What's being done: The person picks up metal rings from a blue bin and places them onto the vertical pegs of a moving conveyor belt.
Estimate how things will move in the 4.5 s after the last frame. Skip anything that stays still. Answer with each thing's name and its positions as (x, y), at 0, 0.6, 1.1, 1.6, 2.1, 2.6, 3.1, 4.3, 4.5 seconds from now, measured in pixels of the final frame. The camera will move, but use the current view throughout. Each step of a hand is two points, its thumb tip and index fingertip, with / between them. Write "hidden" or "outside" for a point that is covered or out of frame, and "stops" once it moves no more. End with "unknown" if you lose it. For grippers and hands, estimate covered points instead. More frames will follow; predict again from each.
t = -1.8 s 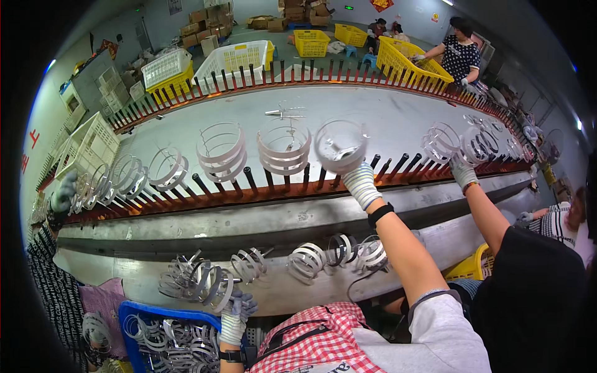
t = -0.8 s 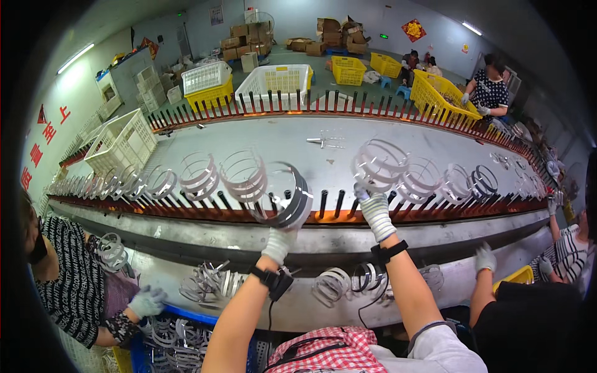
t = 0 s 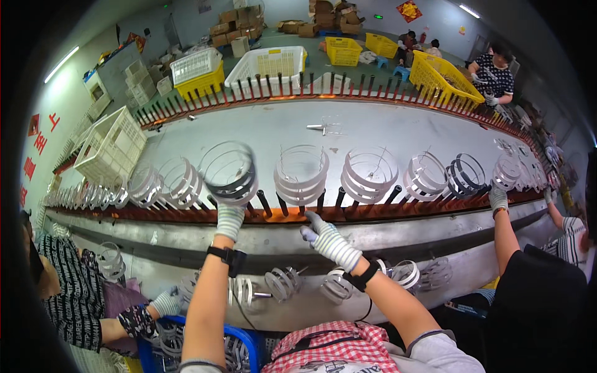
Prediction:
metal ring with dark band: (229, 174) (292, 160) (292, 160) (292, 160) (292, 160) hidden hidden hidden hidden
silver metal ring: (282, 283) (282, 283) (282, 283) (282, 283) (338, 272) (524, 197) (501, 167) (518, 163) (518, 163)
white metal ring: (244, 291) (244, 291) (244, 291) (244, 291) (283, 280) (317, 275) (391, 260) (551, 166) (551, 162)
left hand: (244, 197)/(237, 194) (269, 173)/(262, 165) (239, 140)/(233, 149) (300, 291)/(300, 292) (289, 282)/(295, 283) (324, 293)/(321, 285) (377, 283)/(378, 276) (476, 268)/(469, 266) (484, 259)/(477, 258)
right hand: (303, 229)/(307, 216) (396, 267)/(393, 257) (397, 269)/(393, 260) (336, 267)/(335, 265) (342, 281)/(339, 279) (479, 209)/(482, 197) (477, 181)/(475, 179) (505, 173)/(505, 166) (501, 175)/(499, 168)

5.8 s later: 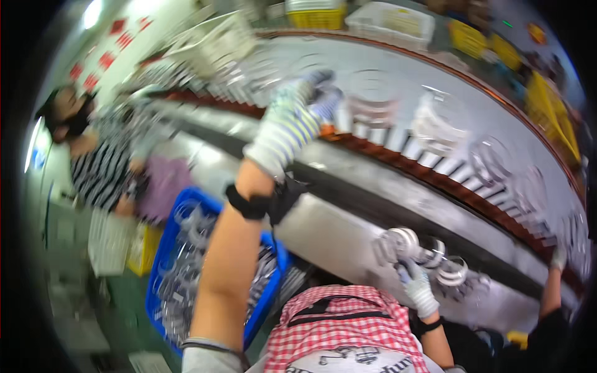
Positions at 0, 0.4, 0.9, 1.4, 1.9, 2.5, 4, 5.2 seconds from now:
silver metal ring: hidden hidden (217, 257) (229, 277) (377, 234) (471, 297) stops
silver metal ring: hidden hidden hidden (154, 316) (154, 316) (154, 316) outside (448, 282)
left hand: (325, 91)/(318, 81) (250, 308)/(251, 303) (189, 269)/(197, 271) (176, 322)/(182, 316) (165, 355)/(147, 344) outside unknown
right hand: (400, 268)/(400, 260) (341, 269)/(339, 262) (277, 328)/(276, 314) (233, 330)/(214, 312) (343, 326)/(344, 315) outside outside (527, 331)/(530, 305)

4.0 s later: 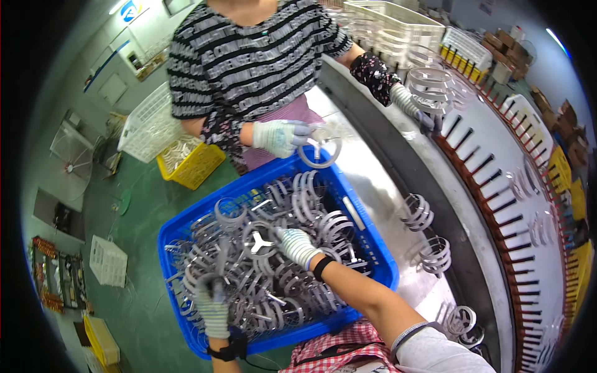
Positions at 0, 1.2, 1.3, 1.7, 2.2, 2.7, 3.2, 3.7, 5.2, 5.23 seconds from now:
silver metal ring: (435, 256) (435, 256) (435, 256) (435, 256) (435, 256) (435, 256) (435, 256) (435, 256) (445, 345) (447, 345)
silver metal ring: (260, 242) (415, 198) (415, 198) (415, 198) (415, 198) (415, 198) (415, 198) (415, 198) hidden hidden
silver metal ring: hidden (383, 220) (374, 219) (380, 233) (538, 344) (554, 259) hidden hidden hidden hidden
silver metal ring: hidden hidden hidden hidden hidden hidden hidden (411, 344) (530, 362) (531, 361)
left hand: (218, 280)/(217, 277) (344, 239)/(340, 227) (342, 233)/(337, 226) (335, 241)/(331, 237) (471, 322)/(468, 315) (465, 357)/(475, 340) (383, 342)/(377, 336) (385, 330)/(372, 330) outside outside
right hand: (280, 239)/(279, 234) (455, 209)/(456, 200) (455, 236)/(454, 225) (462, 297)/(457, 291) (454, 319)/(463, 301) (522, 240)/(525, 236) (500, 317)/(504, 293) (465, 370)/(469, 352) (518, 363)/(519, 360) (517, 362)/(518, 359)

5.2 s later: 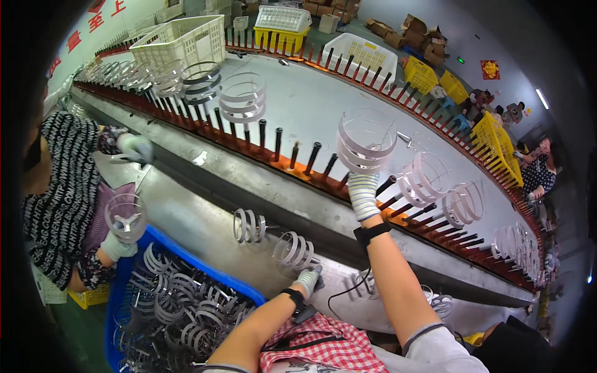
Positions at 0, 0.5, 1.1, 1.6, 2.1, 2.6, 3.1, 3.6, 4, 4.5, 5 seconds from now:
silver metal ring: (294, 252) (310, 259) (290, 142) (323, 165) (323, 165) hidden hidden hidden hidden hidden hidden
silver metal ring: (367, 142) (362, 140) (494, 268) (448, 232) (417, 184) (425, 187) (425, 187) (425, 187) (425, 187) (425, 187) hidden
silver metal ring: hidden hidden hidden hidden hidden outside outside outside (553, 318) (541, 267) (559, 290)
left hand: (321, 267)/(319, 272) (340, 269)/(340, 272) (315, 169)/(312, 158) (299, 200)/(286, 190) (253, 340)/(244, 331) (310, 365)/(300, 363) outside (308, 366)/(311, 355) (301, 365)/(305, 351) outside outside/(458, 367)
right hand: (353, 169)/(353, 167) (342, 174)/(343, 175) (461, 253)/(449, 243) (427, 230)/(432, 220) (394, 204)/(393, 197) (349, 328)/(347, 301) outside (465, 353)/(450, 349) (525, 321)/(524, 315) (516, 266)/(517, 262) (503, 311)/(502, 300)

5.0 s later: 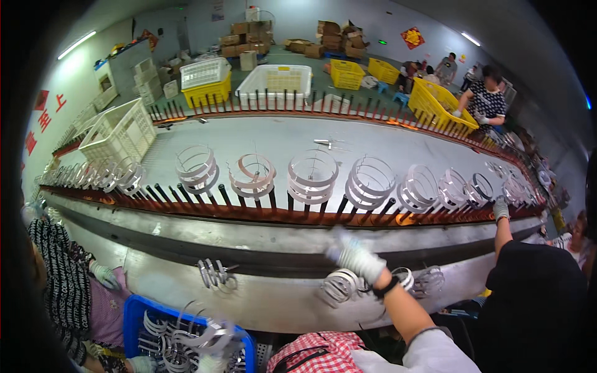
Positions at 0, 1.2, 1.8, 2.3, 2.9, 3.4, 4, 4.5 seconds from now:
silver metal ring: (205, 331) (483, 239) (507, 186) (471, 180) (482, 175) stops
silver metal ring: hidden hidden hidden hidden outside outside (452, 288) (501, 255)
silver metal ring: hidden hidden hidden hidden outside outside (474, 287) (447, 276)
left hand: (247, 341)/(245, 329) (151, 194)/(147, 191) (271, 324)/(264, 317) outside outside outside (462, 288)/(457, 281) (442, 287)/(440, 274)
right hand: (332, 254)/(333, 240) (428, 270)/(423, 259) (483, 197)/(484, 191) (459, 200)/(458, 195) (427, 302)/(416, 296) (420, 357)/(409, 357) (460, 291)/(459, 284) (505, 252)/(500, 245)

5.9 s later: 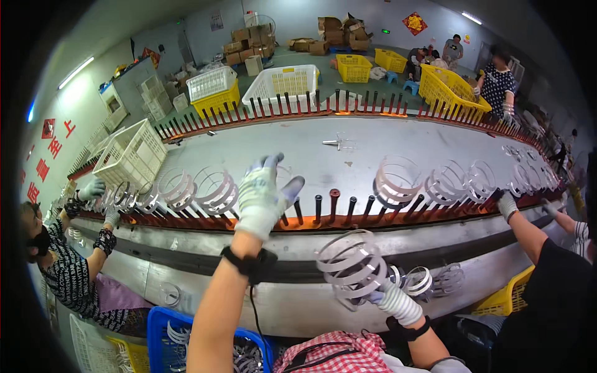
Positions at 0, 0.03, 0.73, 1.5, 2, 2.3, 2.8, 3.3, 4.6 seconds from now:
silver metal ring: (353, 266) (357, 266) (462, 239) (492, 179) (444, 158) (447, 153) (461, 146) (461, 146) hidden
left hand: (292, 186)/(281, 173) (290, 172)/(276, 160) (250, 148)/(239, 145) (197, 160)/(189, 159) (235, 283)/(220, 271) outside/(237, 372) outside outside outside
right hand: (362, 294)/(354, 280) (369, 293)/(361, 276) (453, 273)/(447, 257) (478, 195)/(479, 185) (440, 193)/(440, 190) (433, 182)/(429, 176) (448, 260)/(443, 238) (455, 362)/(449, 342) (582, 240)/(574, 234)

